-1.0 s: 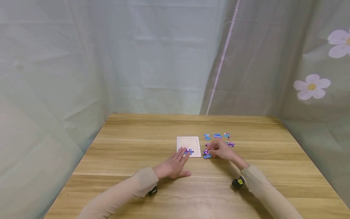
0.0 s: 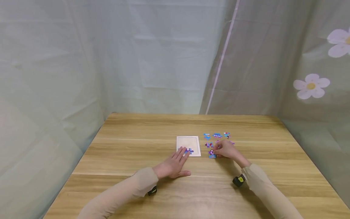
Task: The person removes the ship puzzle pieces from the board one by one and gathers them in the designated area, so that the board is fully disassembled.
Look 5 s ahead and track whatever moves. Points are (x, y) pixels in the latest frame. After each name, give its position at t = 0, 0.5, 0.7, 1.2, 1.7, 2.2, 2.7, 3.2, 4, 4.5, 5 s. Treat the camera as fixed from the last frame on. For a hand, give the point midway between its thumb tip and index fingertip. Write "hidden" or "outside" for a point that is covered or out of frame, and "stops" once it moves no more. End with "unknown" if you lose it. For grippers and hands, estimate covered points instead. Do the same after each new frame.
right hand: (208, 153) (208, 153) (208, 153) (208, 154) (206, 150) (197, 148) (188, 149) (187, 151) (184, 152) (185, 151) (187, 148)

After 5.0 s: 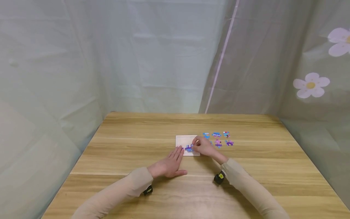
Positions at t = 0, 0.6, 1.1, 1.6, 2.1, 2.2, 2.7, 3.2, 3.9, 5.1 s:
wide blue puzzle piece with purple ship hull: (189, 148) (196, 147) (200, 147) (205, 147) (207, 148) (208, 148) (210, 149) (215, 149) (220, 151) (221, 152)
right hand: (187, 147) (193, 145) (198, 144) (202, 145) (205, 146) (205, 147) (207, 147) (212, 147) (217, 149) (218, 152)

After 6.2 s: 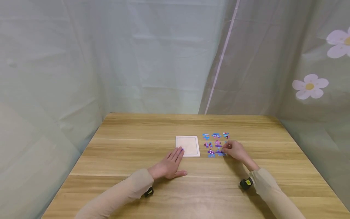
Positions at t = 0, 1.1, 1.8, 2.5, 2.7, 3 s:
right hand: (217, 150) (204, 146) (196, 145) (189, 148) stops

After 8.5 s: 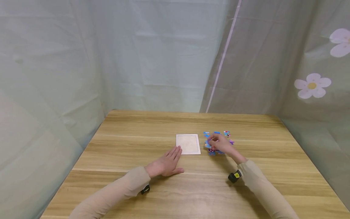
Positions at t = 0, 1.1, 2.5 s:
light blue corner puzzle piece with purple tab: (208, 144) (219, 143) (233, 149)
right hand: (203, 142) (213, 139) (228, 148)

